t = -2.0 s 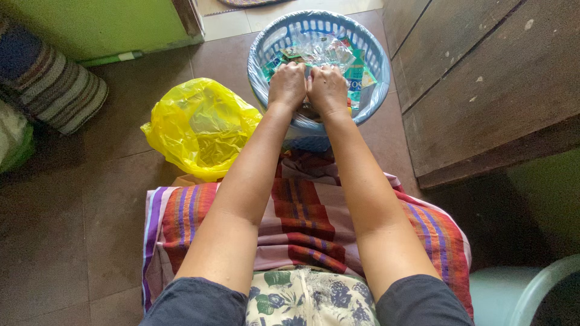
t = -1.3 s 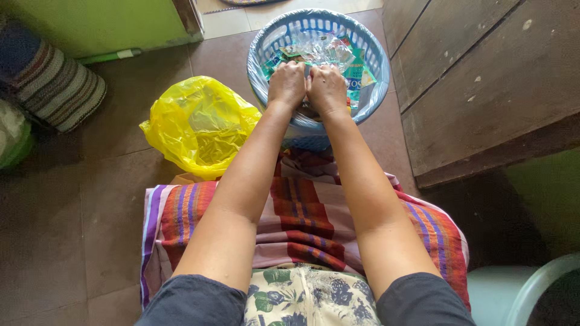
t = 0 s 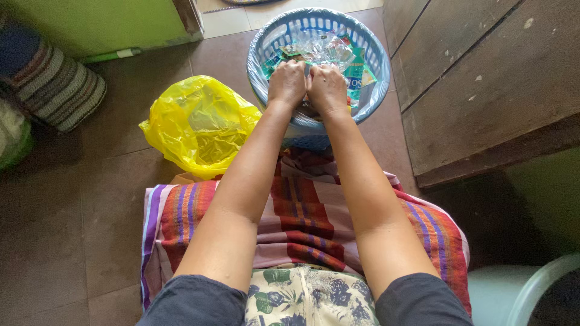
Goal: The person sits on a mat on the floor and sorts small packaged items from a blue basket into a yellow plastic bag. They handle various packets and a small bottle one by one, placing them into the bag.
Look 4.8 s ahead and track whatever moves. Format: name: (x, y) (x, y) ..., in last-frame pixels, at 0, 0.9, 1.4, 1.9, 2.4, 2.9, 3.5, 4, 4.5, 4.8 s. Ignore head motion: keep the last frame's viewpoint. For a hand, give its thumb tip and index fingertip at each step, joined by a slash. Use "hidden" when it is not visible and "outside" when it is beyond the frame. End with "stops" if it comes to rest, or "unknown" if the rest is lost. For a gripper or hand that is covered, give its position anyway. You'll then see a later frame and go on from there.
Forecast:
clear crumpled plastic wrapper: (322, 51) (322, 51) (322, 51) (318, 49) (315, 58) (312, 61) (307, 61) (241, 77) (210, 135) (217, 141)
left hand: (308, 75)/(301, 71) (307, 75)/(301, 71) (306, 76)/(301, 71) (303, 73)/(301, 71) (303, 74)/(302, 57) (306, 63)/(304, 58) (296, 58)/(291, 50) (231, 68)/(233, 68) (212, 137)/(209, 132) (217, 148)/(215, 139)
right hand: (310, 73)/(313, 77) (309, 74)/(313, 77) (309, 74)/(312, 76) (315, 78)/(321, 61) (322, 76)/(319, 72) (317, 63)/(318, 51) (304, 66)/(311, 48) (240, 89)/(245, 68) (214, 139)/(215, 137) (222, 146)/(219, 144)

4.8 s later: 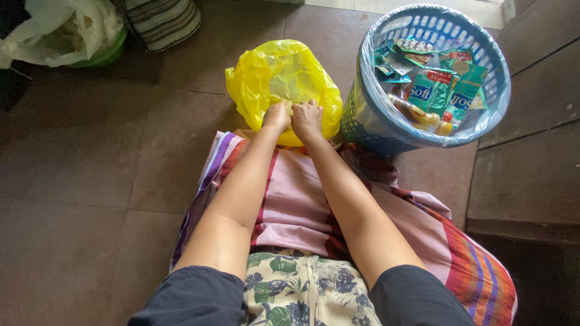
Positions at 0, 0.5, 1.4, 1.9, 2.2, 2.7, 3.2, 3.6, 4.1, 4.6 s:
green SoSoft sachet with pale back: (430, 90) (430, 90) (428, 78) (426, 79) (431, 76) (419, 66) (436, 47) (429, 51) (290, 76) (286, 108)
left hand: (287, 114)/(288, 105) (307, 83)/(307, 82) (437, 88)/(430, 73) (430, 87)/(431, 42) (434, 79)/(432, 62) (446, 64)/(437, 54) (441, 44)/(446, 42) (432, 48)/(427, 41) (288, 71)/(279, 62) (279, 104)/(275, 92)
right hand: (296, 115)/(293, 112) (305, 93)/(305, 86) (440, 91)/(462, 80) (451, 95)/(469, 78) (461, 90)/(471, 80) (458, 86)/(451, 76) (474, 73)/(497, 64) (457, 74)/(505, 52) (326, 88)/(326, 82) (311, 108)/(308, 107)

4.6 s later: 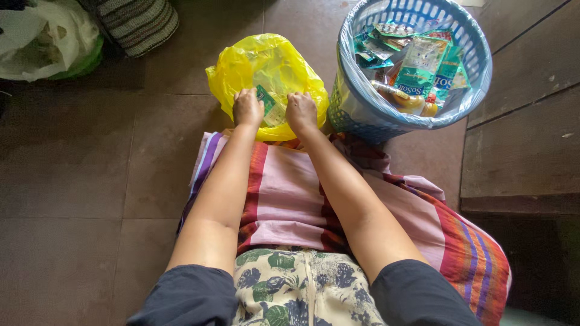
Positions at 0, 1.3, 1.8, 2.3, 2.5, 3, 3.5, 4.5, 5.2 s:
small bottle with orange cap: (399, 98) (400, 95) (429, 50) (337, 42) (295, 61) (271, 87) (282, 100) (302, 107) (302, 107)
green and white SoSoft sachet: (420, 66) (420, 66) (420, 66) (420, 66) (420, 66) (420, 66) (420, 66) (420, 66) (437, 56)
left hand: (261, 101)/(256, 90) (395, 107)/(396, 87) (420, 78)/(407, 50) (340, 75)/(326, 52) (300, 82)/(287, 67) (276, 95)/(269, 93) (278, 107)/(283, 101) (436, 63)/(429, 43) (428, 72)/(415, 47)
right hand: (294, 102)/(290, 102) (400, 109)/(408, 85) (434, 64)/(503, 34) (342, 60)/(345, 41) (298, 69)/(297, 59) (275, 101)/(280, 87) (272, 121)/(269, 98) (439, 69)/(449, 54) (434, 77)/(454, 57)

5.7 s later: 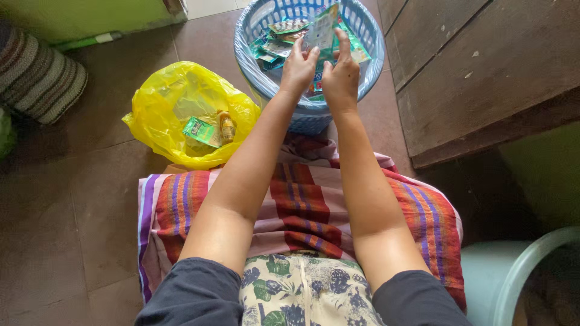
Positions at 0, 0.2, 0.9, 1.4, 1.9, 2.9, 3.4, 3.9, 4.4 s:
green and white SoSoft sachet: (321, 34) (310, 32) (213, 60) (197, 121) (209, 130) (224, 129) stops
green SoSoft sachet with red strip: (326, 62) (326, 62) (326, 62) (326, 62) (326, 62) (326, 62) (337, 47) (338, 44) (337, 39)
left hand: (318, 50)/(301, 38) (320, 41)/(304, 30) (217, 66)/(216, 64) (195, 123)/(188, 120) (206, 134)/(197, 127) (312, 58)/(307, 43) (331, 62)/(319, 44) (325, 56)/(318, 35) (314, 46)/(317, 36)
right hand: (328, 64)/(337, 31) (323, 62)/(326, 38) (226, 81)/(227, 76) (205, 136)/(202, 120) (210, 146)/(204, 132) (312, 64)/(319, 45) (333, 64)/(348, 44) (327, 61)/(344, 42) (329, 62)/(362, 23)

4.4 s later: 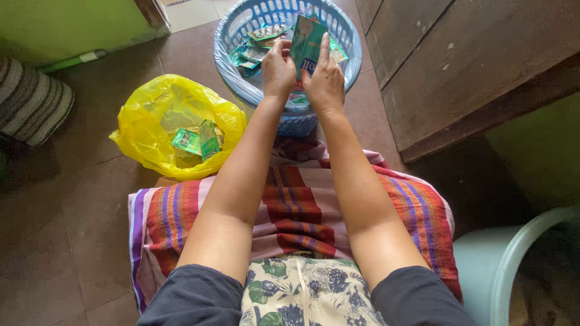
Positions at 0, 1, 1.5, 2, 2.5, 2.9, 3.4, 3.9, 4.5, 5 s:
green SoSoft sachet with red strip: (308, 47) (253, 41) (181, 96) (190, 139) (197, 147) (205, 142) stops
green SoSoft sachet with red strip: (333, 48) (333, 48) (333, 48) (333, 48) (333, 48) (333, 48) (333, 48) (317, 36) stops
left hand: (288, 55)/(289, 45) (256, 75)/(229, 42) (193, 123)/(178, 114) (192, 155)/(178, 149) (197, 155)/(185, 154) (181, 121)/(174, 110) (261, 64)/(259, 53) (314, 50)/(304, 41) (311, 54)/(297, 46) (307, 58)/(296, 41)
right hand: (303, 70)/(331, 30) (265, 66)/(272, 42) (196, 122)/(194, 92) (196, 157)/(193, 144) (197, 159)/(196, 146) (188, 127)/(174, 115) (268, 74)/(263, 54) (323, 53)/(337, 32) (319, 57)/(330, 43) (316, 59)/(324, 45)

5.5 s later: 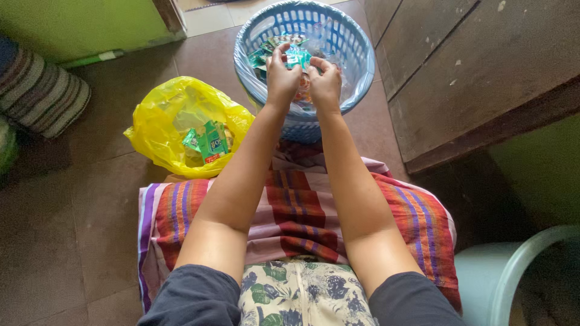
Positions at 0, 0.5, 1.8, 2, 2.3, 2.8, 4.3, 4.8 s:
green SoSoft sachet with red strip: (297, 58) (204, 74) (198, 142) stops
clear and orange plastic wrapper: (304, 89) (304, 89) (304, 89) (304, 89) (304, 89) (304, 89) (311, 82) (310, 76)
left hand: (297, 66)/(287, 44) (220, 106)/(207, 78) (207, 151)/(193, 145) (207, 147)/(194, 141) (208, 119)/(207, 110) (291, 107)/(288, 105) (287, 82)/(281, 77) (291, 63)/(272, 56)
right hand: (311, 65)/(313, 57) (231, 97)/(225, 81) (208, 161)/(206, 149) (206, 157)/(202, 146) (213, 129)/(208, 117) (294, 97)/(299, 86) (288, 104)/(298, 86) (300, 84)/(298, 78)

